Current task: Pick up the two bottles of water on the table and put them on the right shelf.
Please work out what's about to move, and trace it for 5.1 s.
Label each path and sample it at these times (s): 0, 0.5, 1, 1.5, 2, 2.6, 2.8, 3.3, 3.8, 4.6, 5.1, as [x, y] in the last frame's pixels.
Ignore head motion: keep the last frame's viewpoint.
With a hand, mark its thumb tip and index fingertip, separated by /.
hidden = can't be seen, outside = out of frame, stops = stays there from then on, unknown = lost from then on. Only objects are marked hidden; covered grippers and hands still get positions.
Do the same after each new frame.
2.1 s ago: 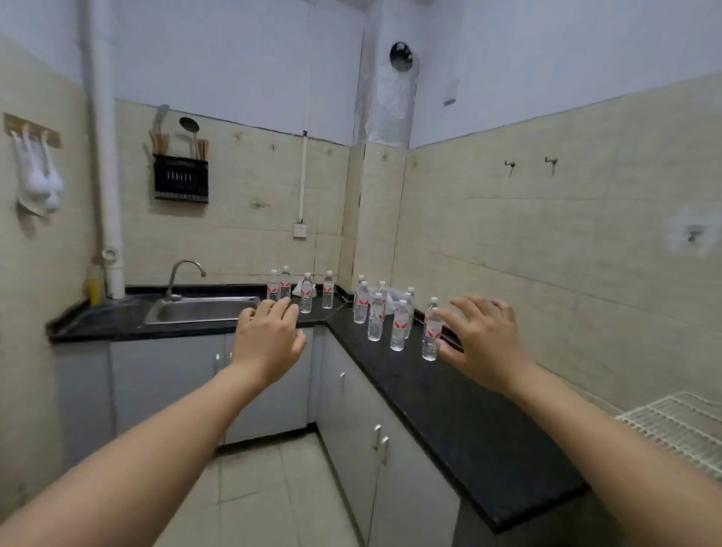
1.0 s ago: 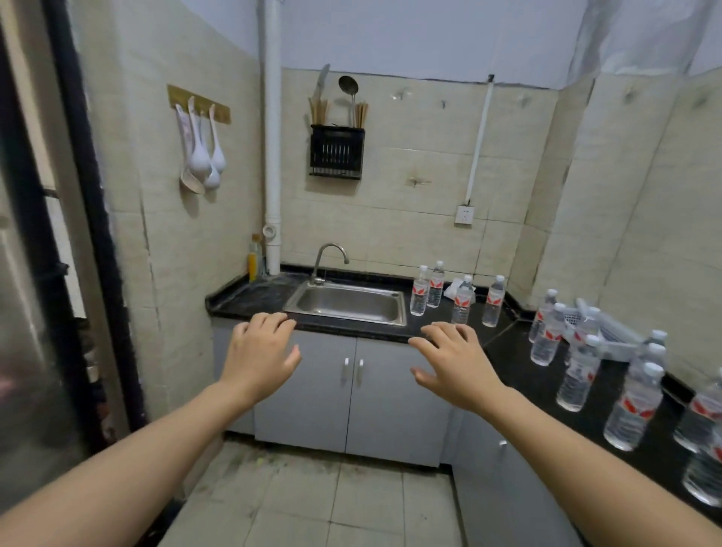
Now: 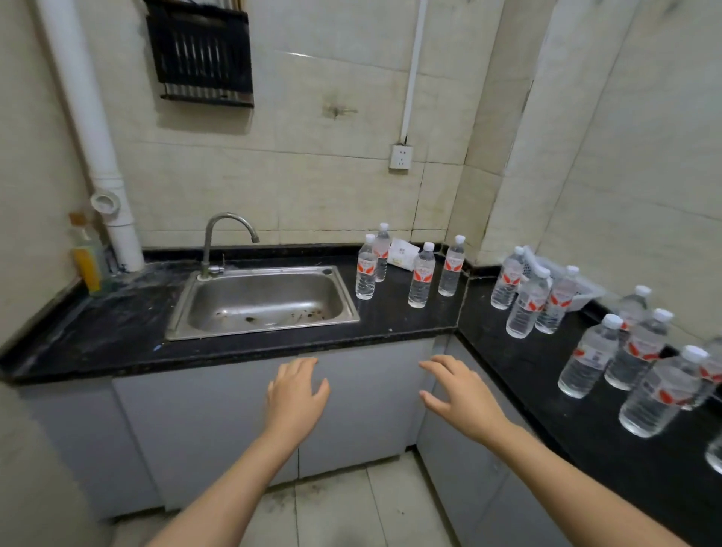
clear water bottle with red label: [365, 268] [365, 268] [365, 268] [365, 268] [366, 268] [377, 267] [376, 270] [413, 290] [489, 383] outside hidden
clear water bottle with red label: [422, 276] [422, 276] [422, 276] [422, 276] [418, 273] [420, 276] [425, 287] [447, 331] [526, 488] hidden hidden
left hand: [323, 371]/[314, 354] [357, 315]/[351, 308] [359, 297]/[353, 294] [377, 277]/[352, 257] [378, 276]/[358, 259] [386, 274]/[371, 262] [386, 277]/[372, 267] [415, 300]/[415, 287] [490, 406]/[497, 377] outside unknown
right hand: [417, 385]/[417, 355] [410, 319]/[413, 304] [402, 296]/[408, 290] [413, 285]/[433, 273] [406, 276]/[424, 264] [410, 279]/[422, 268] [412, 285]/[427, 284] [434, 333]/[459, 326] [502, 470]/[582, 492] unknown

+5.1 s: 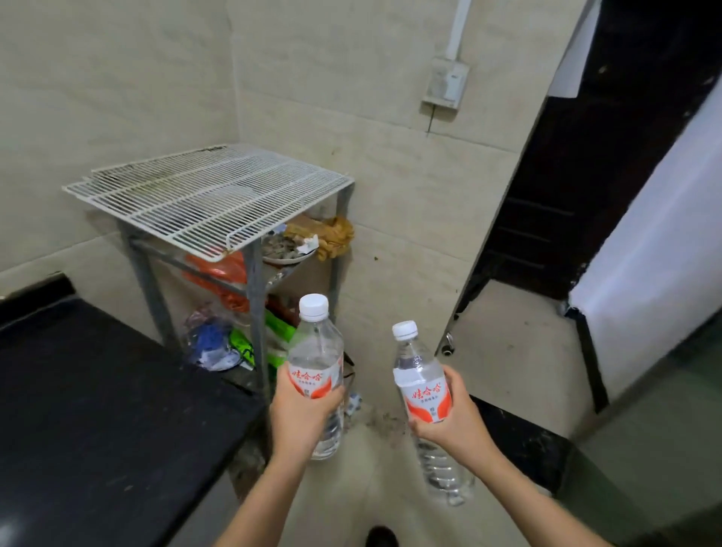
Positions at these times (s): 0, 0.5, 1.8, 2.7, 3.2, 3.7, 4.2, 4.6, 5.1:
clear water bottle with red label: [316, 376] [323, 166] [188, 118] [238, 97] [231, 98] [230, 99] [231, 99] [234, 100] hidden
clear water bottle with red label: [429, 408] [392, 193] [252, 98] [265, 91] [265, 91] [245, 102] [244, 105] [254, 99] hidden
left hand: [345, 388]/[312, 364] [337, 190]/[308, 159] [190, 142]/[156, 124] [239, 115]/[220, 103] [240, 120]/[207, 107] [239, 133]/[211, 115] [240, 135]/[200, 116] [166, 142]/[127, 127] [89, 275]/[18, 285]
right hand: [405, 423]/[423, 365] [375, 211]/[393, 175] [234, 106]/[248, 84] [263, 128]/[270, 112] [260, 131]/[265, 117] [232, 137]/[236, 125] [237, 138]/[245, 121] [206, 138]/[208, 108] [173, 233]/[142, 204]

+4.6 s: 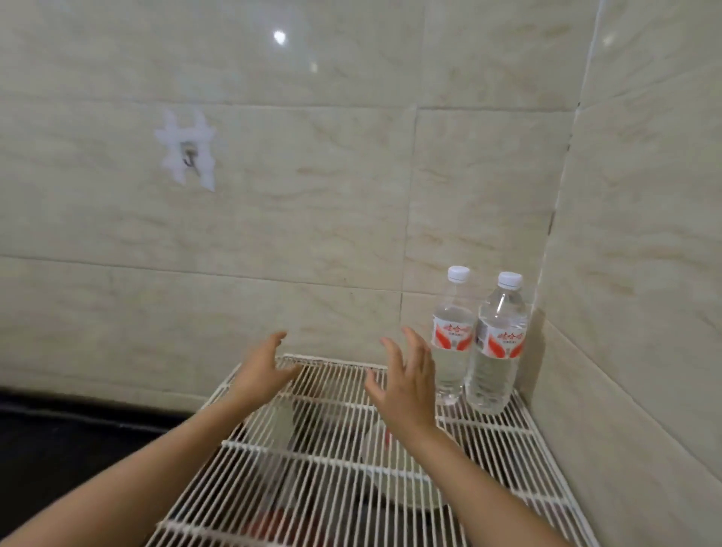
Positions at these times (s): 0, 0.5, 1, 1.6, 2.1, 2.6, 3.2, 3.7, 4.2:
left hand: [299, 366]/[282, 334] outside unknown
right hand: [364, 378]/[383, 340] outside unknown

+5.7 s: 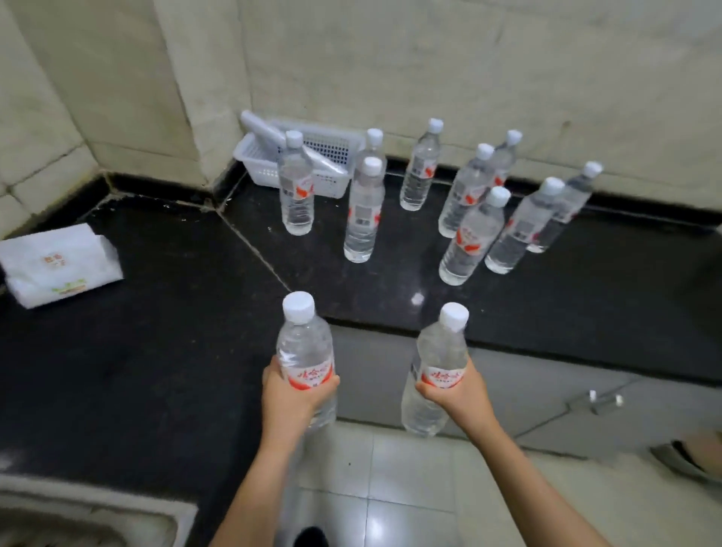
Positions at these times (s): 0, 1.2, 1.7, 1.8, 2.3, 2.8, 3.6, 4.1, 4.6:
clear water bottle with red label: [307, 361] outside outside outside outside outside outside outside outside
clear water bottle with red label: [435, 370] outside outside outside outside outside outside outside outside
left hand: [337, 381]/[310, 366] outside outside outside outside outside outside outside outside
right hand: [414, 385]/[432, 357] outside outside outside outside outside outside outside outside

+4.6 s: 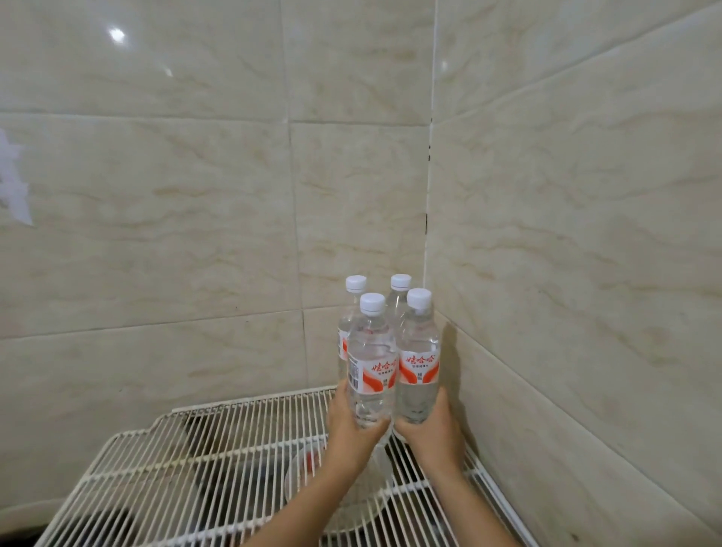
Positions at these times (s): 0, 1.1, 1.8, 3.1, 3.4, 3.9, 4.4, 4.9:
left hand: [397, 417]/[367, 378] outside unknown
right hand: [386, 419]/[419, 389] outside/[215, 479] unknown

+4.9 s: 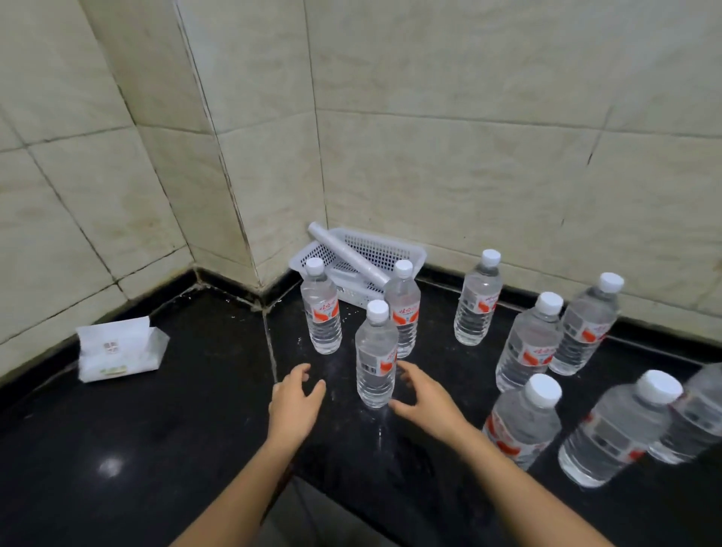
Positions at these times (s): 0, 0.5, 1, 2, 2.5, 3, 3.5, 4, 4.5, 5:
clear water bottle with red label: [322, 307] [325, 305] [322, 317] outside hidden hidden hidden hidden hidden hidden
clear water bottle with red label: [377, 355] [389, 366] [388, 379] outside hidden hidden hidden hidden hidden hidden
left hand: [321, 380]/[309, 365] [331, 330]/[308, 307] [333, 329]/[314, 309] outside unknown
right hand: [387, 403]/[392, 359] [358, 378]/[382, 346] [355, 385]/[380, 360] outside unknown

